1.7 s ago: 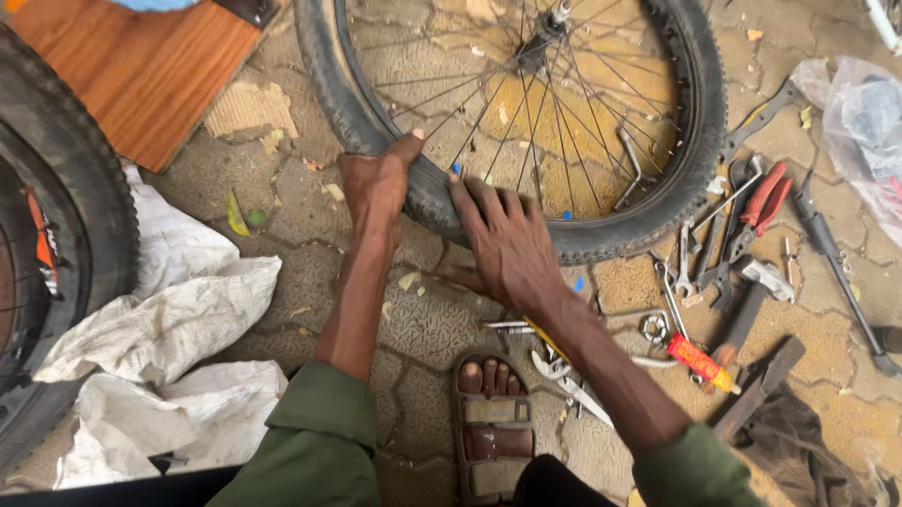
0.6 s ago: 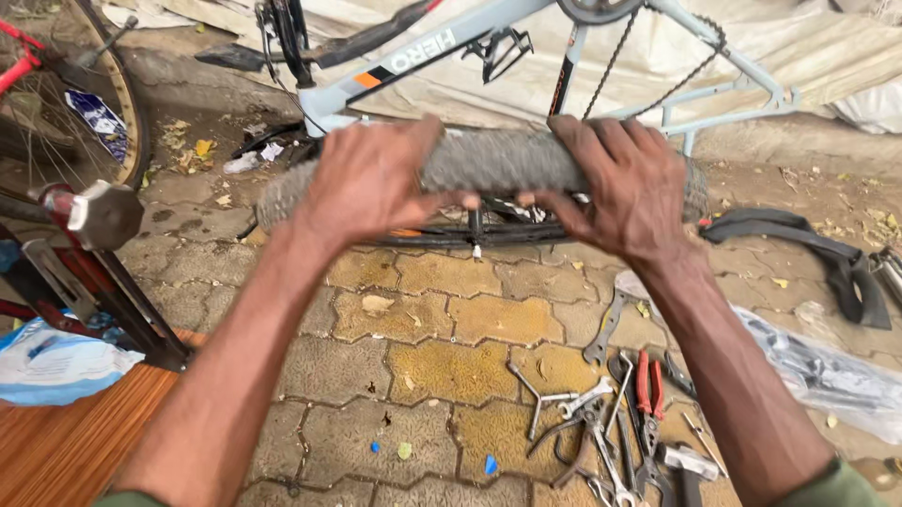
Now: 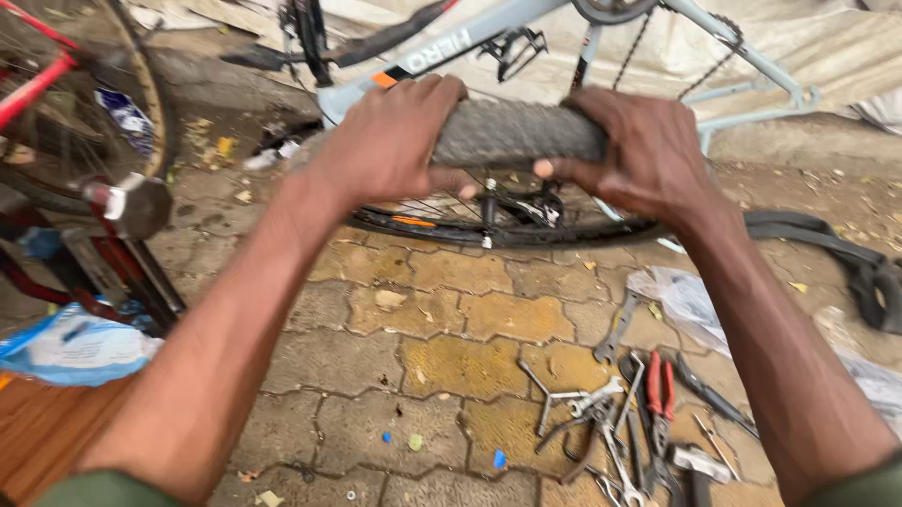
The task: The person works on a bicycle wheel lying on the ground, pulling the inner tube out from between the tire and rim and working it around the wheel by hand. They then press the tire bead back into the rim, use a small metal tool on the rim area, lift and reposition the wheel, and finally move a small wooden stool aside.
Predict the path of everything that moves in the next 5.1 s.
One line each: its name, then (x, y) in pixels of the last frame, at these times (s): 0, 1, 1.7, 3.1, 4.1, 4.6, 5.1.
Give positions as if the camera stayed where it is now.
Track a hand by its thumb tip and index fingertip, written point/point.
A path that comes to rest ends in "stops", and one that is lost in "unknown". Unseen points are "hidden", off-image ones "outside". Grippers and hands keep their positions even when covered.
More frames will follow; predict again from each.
bicycle wheel with black tire and orange reflector: (490, 176) (455, 181) (458, 177) (447, 177) (479, 210) (366, 351) (404, 375)
left hand: (451, 170)/(432, 114) (438, 63)/(379, 36) (453, 66)/outside (471, 68)/outside (504, 119)/(486, 37) (268, 313)/(174, 295) (347, 468)/(250, 467)
right hand: (539, 183)/(570, 126) (504, 35)/outside (495, 39)/outside (585, 64)/outside (682, 253)/(715, 166) (523, 490)/(522, 390) outside/(497, 472)

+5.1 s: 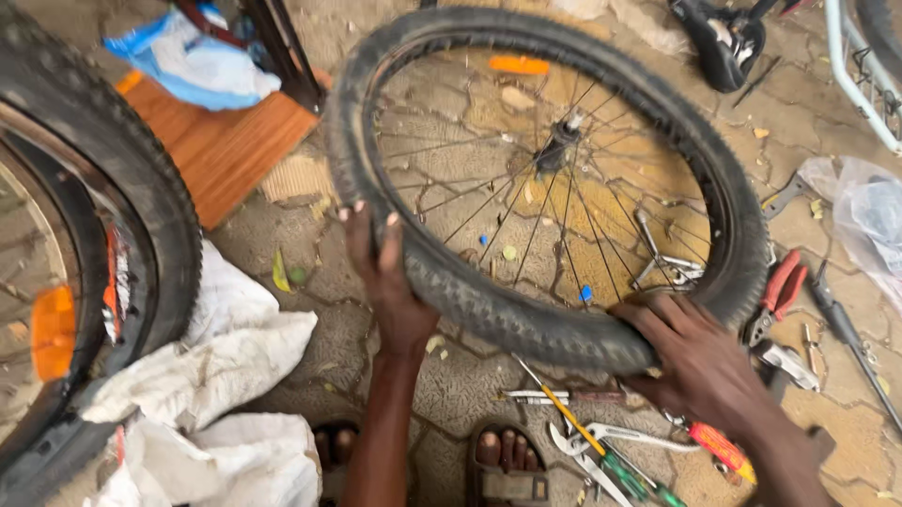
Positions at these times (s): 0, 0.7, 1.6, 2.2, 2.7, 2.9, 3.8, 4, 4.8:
bicycle wheel with black tire and orange reflector: (552, 176) (555, 158) (558, 151) (571, 155) (567, 147) (569, 146) (567, 147) (574, 145) (577, 144)
left hand: (468, 249)/(389, 213) (418, 221)/(410, 229) (411, 206)/(381, 215) (424, 210)/(409, 223) (412, 189)/(397, 199) (396, 154)/(386, 173) (405, 174)/(398, 185) (409, 146)/(383, 179) (419, 186)/(419, 201)
right hand: (623, 380)/(612, 303) (513, 323)/(508, 312) (489, 321)/(497, 299) (532, 319)/(539, 293) (501, 324)/(512, 296) (486, 311)/(505, 265) (469, 304)/(484, 289) (478, 294)/(496, 270) (497, 300)/(489, 279)

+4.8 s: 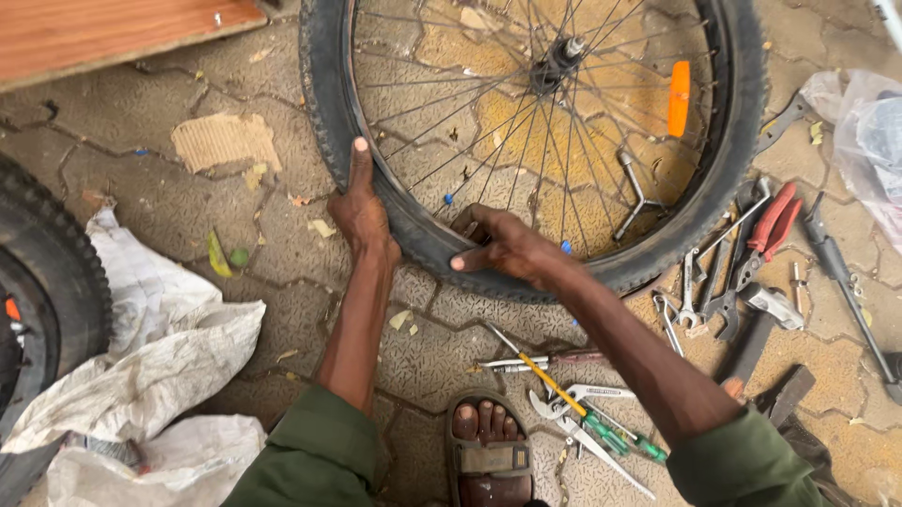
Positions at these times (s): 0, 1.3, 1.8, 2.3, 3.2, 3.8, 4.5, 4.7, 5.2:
bicycle wheel with black tire and orange reflector: (547, 73) (531, 82) (527, 83) (534, 84) (528, 112) (527, 103) (519, 108) stops
flat metal tire lever with dark red handle: (547, 359) (547, 359) (547, 359) (547, 359) (547, 359) (709, 326) (526, 247) (519, 248) (499, 261)
left hand: (362, 139)/(368, 155) (402, 187)/(361, 193) (403, 192)/(367, 174) (389, 151)/(335, 156) (404, 189)/(364, 193) (433, 223)/(396, 202) (433, 222)/(391, 203) (431, 226)/(390, 206) (431, 230)/(400, 209)
right hand: (465, 263)/(455, 239) (451, 267)/(461, 258) (426, 261)/(434, 244) (467, 243)/(482, 222) (644, 375)/(635, 348) (672, 356)/(680, 336) (544, 268)/(522, 244) (544, 264)/(516, 250) (478, 270)/(491, 277)

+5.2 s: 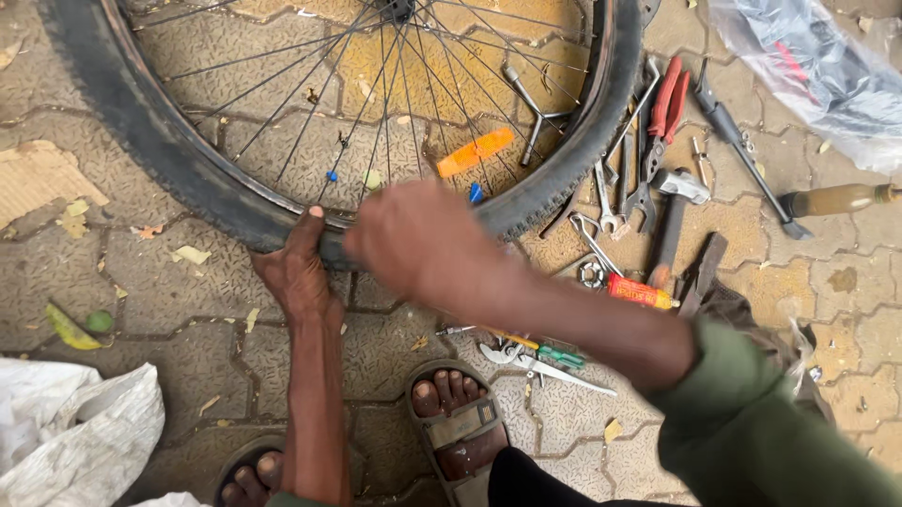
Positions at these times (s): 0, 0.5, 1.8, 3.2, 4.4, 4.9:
bicycle wheel with black tire and orange reflector: (374, 39) (386, 12) (384, 28) (379, 38) (387, 25) (381, 21)
flat metal tire lever with dark red handle: (402, 227) (386, 248) (363, 202) (413, 201) (381, 254) (431, 175)
left hand: (320, 213)/(279, 198) (319, 191)/(267, 195) (316, 206)/(285, 193) (304, 197)/(266, 189) (303, 194)/(277, 188) (266, 166)/(227, 180)
right hand: (381, 246)/(398, 249) (472, 292)/(420, 248) (385, 194)/(378, 187) (448, 198)/(425, 191) (446, 324)/(414, 264) (463, 204)/(467, 185)

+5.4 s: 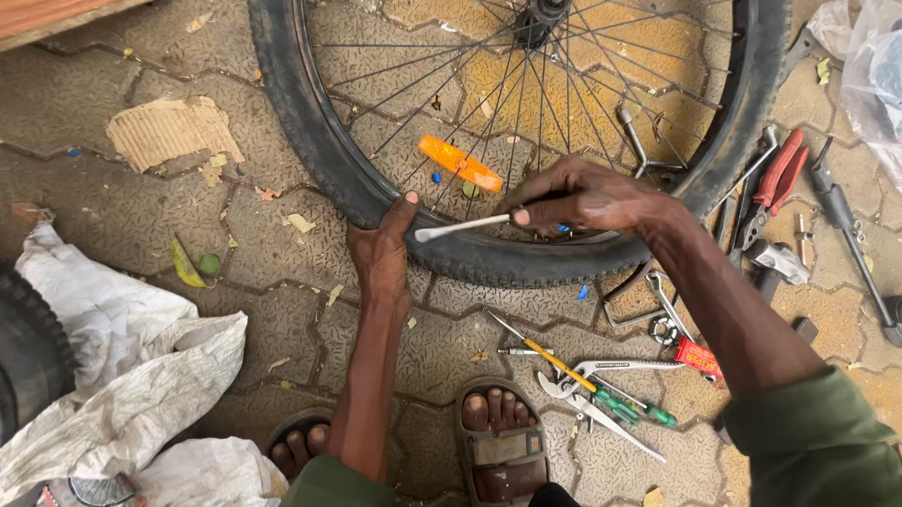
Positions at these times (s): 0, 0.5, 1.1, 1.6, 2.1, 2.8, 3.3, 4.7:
bicycle wheel with black tire and orange reflector: (528, 45) (519, 60) (521, 53) (528, 46) (519, 45) (532, 51) (536, 35) (531, 26)
flat metal tire lever with dark red handle: (486, 223) (515, 217) (454, 249) (492, 257) (522, 268) (511, 293) stops
left hand: (413, 200)/(385, 184) (413, 201)/(379, 185) (413, 203)/(384, 183) (414, 192)/(386, 175) (369, 147)/(340, 143) (403, 186)/(385, 171) (388, 157)/(369, 153) (299, 92)/(294, 110)
right hand: (528, 219)/(511, 218) (568, 202)/(530, 208) (479, 325)/(468, 288) (546, 317)/(528, 270) (567, 314)/(564, 300) (518, 272)/(503, 226) (485, 297)/(488, 228) (590, 220)/(624, 193)

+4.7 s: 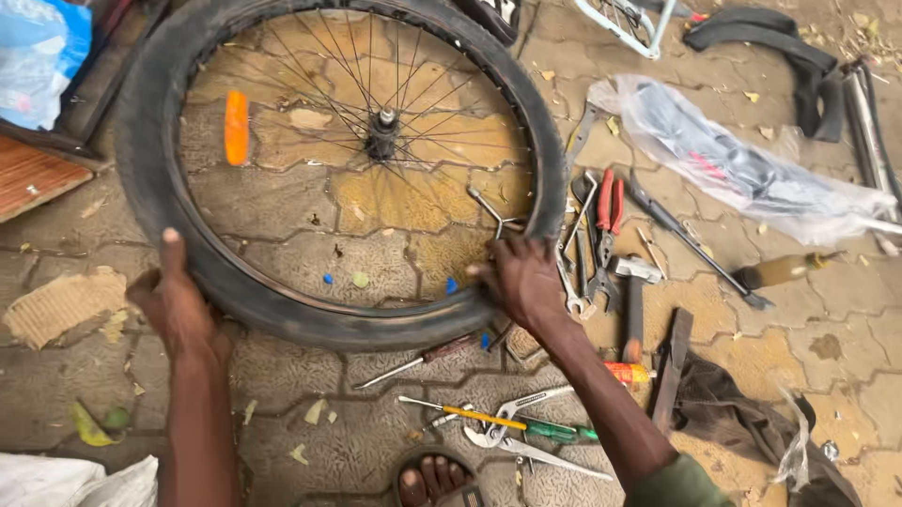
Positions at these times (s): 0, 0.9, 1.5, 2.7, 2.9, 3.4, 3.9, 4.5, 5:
left hand: (183, 237)/(188, 254) (275, 281)/(265, 289) (273, 280)/(264, 293) (290, 290)/(242, 315) (338, 325)/(253, 322) stops
right hand: (461, 275)/(482, 247) (325, 279)/(330, 284) (336, 293)/(329, 275) (317, 276)/(305, 263) (323, 276)/(313, 268) (326, 277)/(314, 269) (327, 278)/(319, 263) (323, 279)/(313, 262) (317, 277)/(307, 259)

